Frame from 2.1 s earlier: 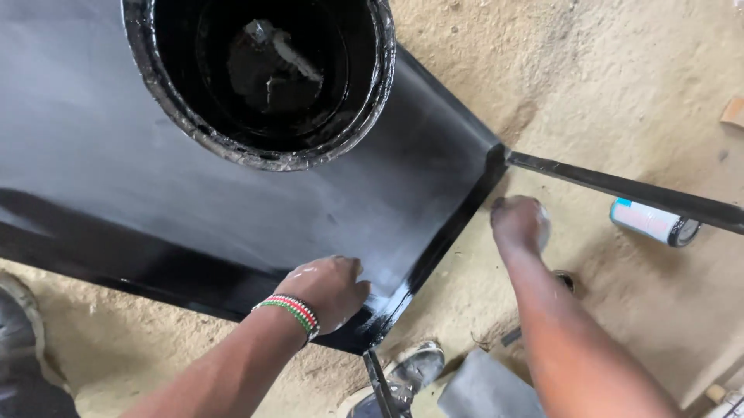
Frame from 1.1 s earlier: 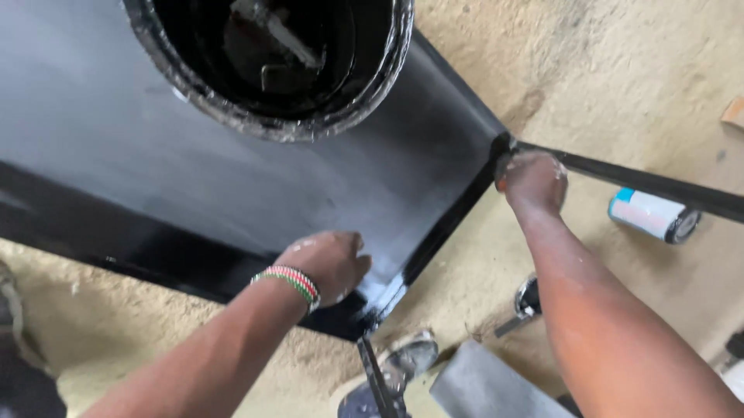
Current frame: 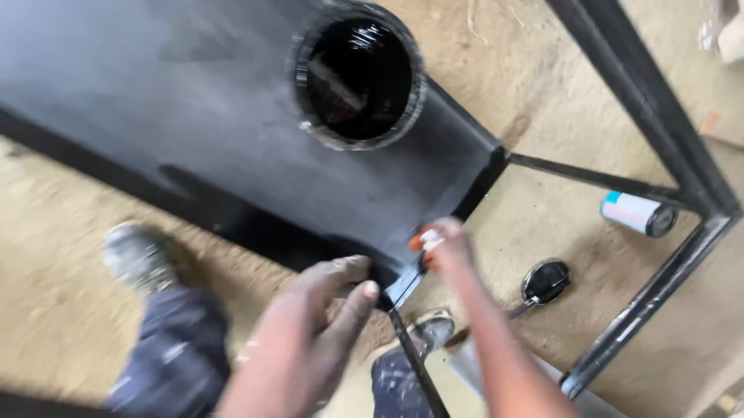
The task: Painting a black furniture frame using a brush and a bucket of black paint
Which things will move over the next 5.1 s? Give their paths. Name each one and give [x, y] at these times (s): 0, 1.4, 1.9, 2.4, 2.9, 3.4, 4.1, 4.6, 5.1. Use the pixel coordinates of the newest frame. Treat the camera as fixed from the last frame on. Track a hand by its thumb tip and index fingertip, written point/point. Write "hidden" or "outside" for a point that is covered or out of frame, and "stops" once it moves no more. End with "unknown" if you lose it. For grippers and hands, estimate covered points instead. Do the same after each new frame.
orange cloth dauber brush: [425, 244] [383, 106] [369, 124] [368, 114] [362, 110] [357, 130] [346, 117] [351, 133] [309, 181]
left hand: [375, 293]/[367, 270] [331, 214]/[330, 208] [341, 214]/[341, 208] [343, 218]/[343, 213] [343, 223]/[344, 220] [341, 219]/[344, 216] [333, 212]/[337, 210] [332, 210]/[336, 208] [315, 189]/[321, 188]
right hand: [429, 237]/[426, 236] [378, 90]/[373, 89] [370, 115]/[373, 111] [364, 102]/[368, 100] [348, 98]/[357, 95] [345, 116]/[346, 115] [345, 105]/[340, 103] [349, 115]/[344, 119] [336, 175]/[331, 168]

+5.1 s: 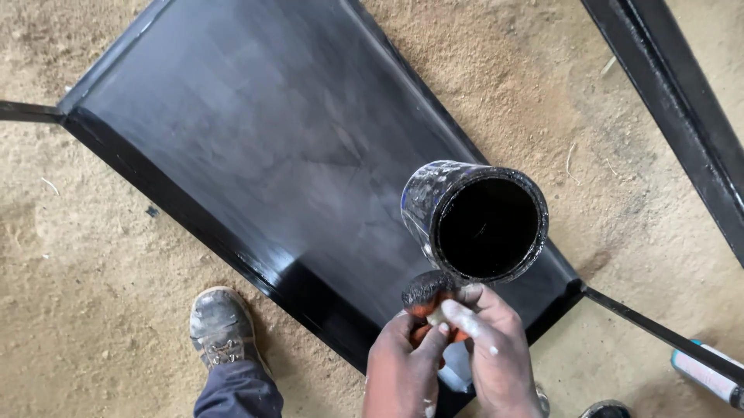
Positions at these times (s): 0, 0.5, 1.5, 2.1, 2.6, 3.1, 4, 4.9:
bucket of black paint: [474, 221] [476, 226] [575, 151] [570, 158] stops
orange cloth dauber brush: [432, 309] [379, 297] [460, 275] [356, 252] [316, 219] [278, 195] [577, 296] [577, 283]
left hand: [446, 326]/[447, 322] [387, 300]/[389, 315] [464, 290]/[463, 282] [358, 269]/[364, 262] [310, 229]/[327, 233] [278, 214]/[279, 210] [542, 346]/[539, 360] [525, 305]/[529, 322]
right hand: [458, 306]/[451, 297] [484, 293]/[481, 265] [562, 220]/[575, 199] [457, 262]/[469, 268] [454, 208]/[456, 214] [340, 149]/[318, 181] [580, 297]/[581, 292] [581, 288]/[576, 285]

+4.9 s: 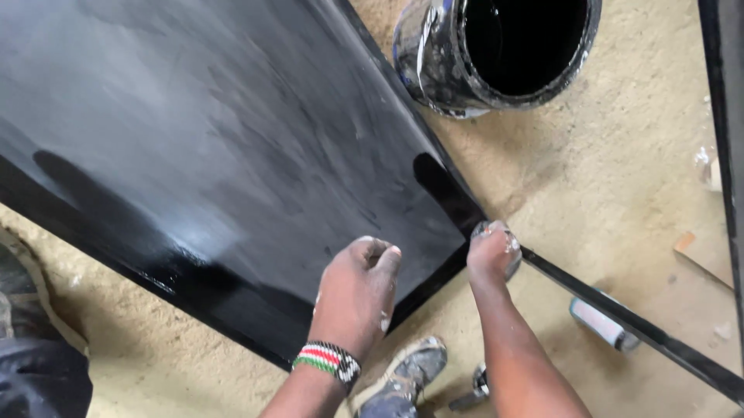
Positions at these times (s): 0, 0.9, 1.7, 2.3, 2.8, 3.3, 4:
orange cloth dauber brush: [486, 232] [452, 180] [476, 266] [375, 343] [278, 299] [430, 162] [443, 121]
left hand: [392, 251]/[396, 274] [374, 256]/[382, 275] [396, 282]/[400, 295] [338, 360]/[333, 405] [202, 320]/[227, 307] [229, 293]/[268, 230] [248, 258]/[283, 249]
right hand: [488, 237]/[484, 234] [445, 184]/[446, 186] [477, 266]/[494, 264] [384, 343]/[379, 338] [296, 280]/[287, 284] [449, 99]/[438, 129] [452, 117]/[457, 102]

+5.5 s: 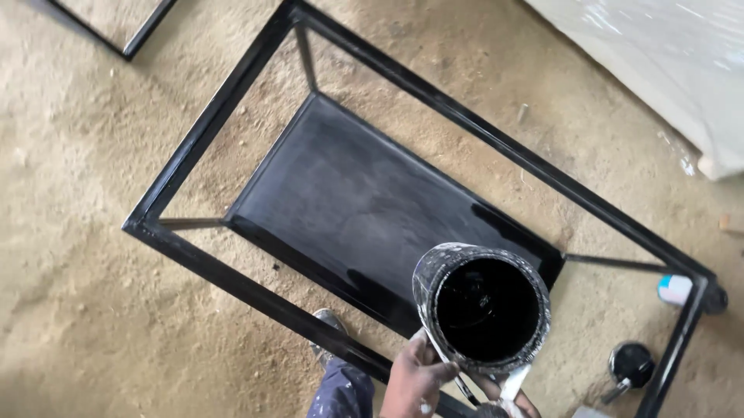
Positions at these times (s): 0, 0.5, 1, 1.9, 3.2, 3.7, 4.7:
bucket of black paint: [481, 307] [475, 410] outside outside stops
orange cloth dauber brush: [493, 410] outside outside outside outside outside outside

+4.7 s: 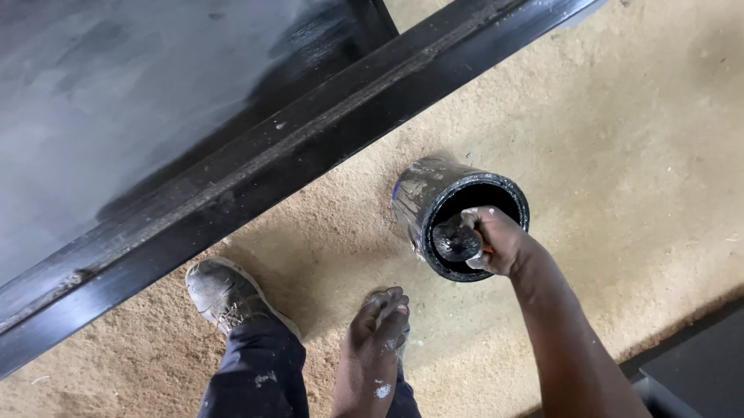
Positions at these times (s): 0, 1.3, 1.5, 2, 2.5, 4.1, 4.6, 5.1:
orange cloth dauber brush: [462, 243] [290, 190] [242, 148] [230, 103] [298, 80] [283, 15] [324, 5] [436, 226]
left hand: [400, 306]/[404, 290] [198, 259]/[209, 247] [119, 252]/[134, 232] [95, 209]/[106, 185] [73, 181]/[85, 152] [24, 144]/[46, 118] [61, 191]/[67, 157] [450, 182]/[439, 168]
right hand: [465, 229]/[477, 229] [289, 159]/[295, 173] [247, 145]/[241, 129] [220, 95]/[221, 101] [285, 64]/[291, 75] [281, 3]/outside outside [441, 214]/[436, 214]

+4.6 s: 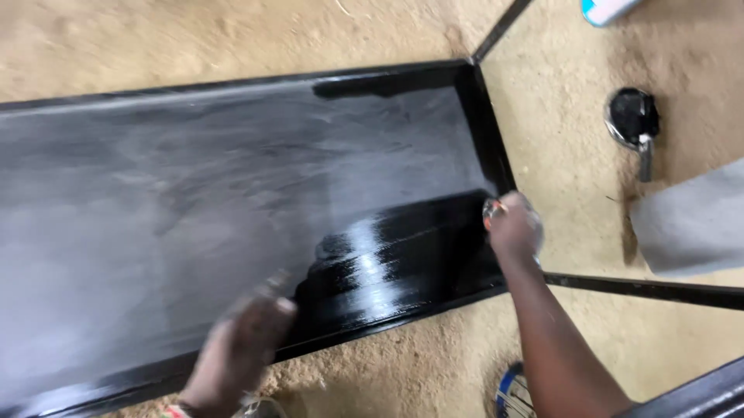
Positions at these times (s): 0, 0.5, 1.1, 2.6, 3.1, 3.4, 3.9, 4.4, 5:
bucket of black paint: [515, 392] [515, 392] outside outside outside outside outside outside hidden
orange cloth dauber brush: [494, 211] outside hidden outside outside outside outside outside [479, 222]
left hand: [288, 306]/[287, 271] [565, 390]/[552, 370] outside outside outside outside outside outside [371, 239]/[376, 241]
right hand: [490, 204]/[497, 208] outside [576, 411]/[572, 405] outside outside outside outside outside [481, 213]/[484, 212]

